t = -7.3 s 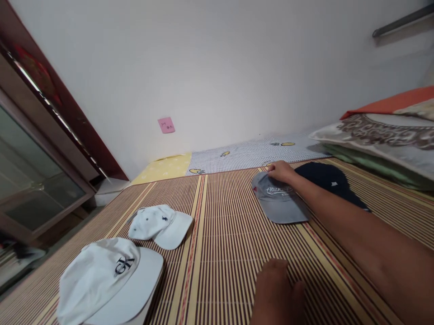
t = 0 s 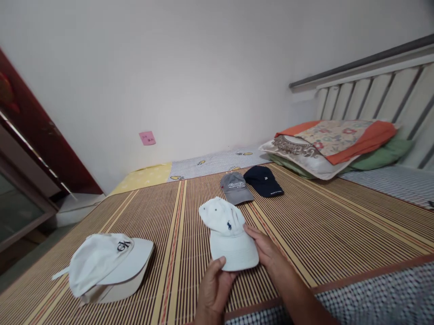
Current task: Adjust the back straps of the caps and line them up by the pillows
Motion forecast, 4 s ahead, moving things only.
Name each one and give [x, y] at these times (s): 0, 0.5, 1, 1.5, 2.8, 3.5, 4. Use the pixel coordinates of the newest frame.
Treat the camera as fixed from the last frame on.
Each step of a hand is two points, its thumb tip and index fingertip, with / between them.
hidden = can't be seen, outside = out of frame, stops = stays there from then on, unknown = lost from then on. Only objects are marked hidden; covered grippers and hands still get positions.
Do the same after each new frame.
white cap with polo logo: [228, 232] [228, 247] [231, 252] [232, 253] [234, 258] stops
left hand: [221, 255]/[221, 235] [212, 248]/[212, 237] [216, 250]/[215, 232] [211, 243]/[216, 238] [212, 248]/[216, 241] [205, 243]/[210, 233] [210, 246]/[209, 232]
right hand: [241, 226]/[237, 225] [243, 229]/[238, 228] [243, 224]/[241, 222] [245, 219]/[239, 222] [249, 217]/[240, 216] [247, 216]/[236, 214] [247, 216]/[235, 215]

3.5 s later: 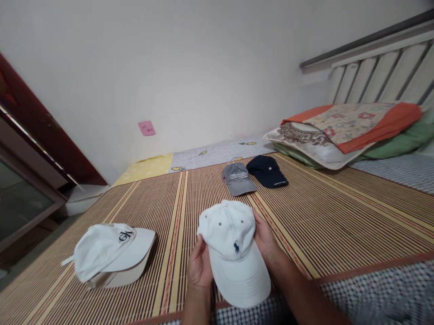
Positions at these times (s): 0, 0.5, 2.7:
right hand: [248, 208]/[236, 205] [248, 207]/[236, 207] [240, 204]/[236, 204]

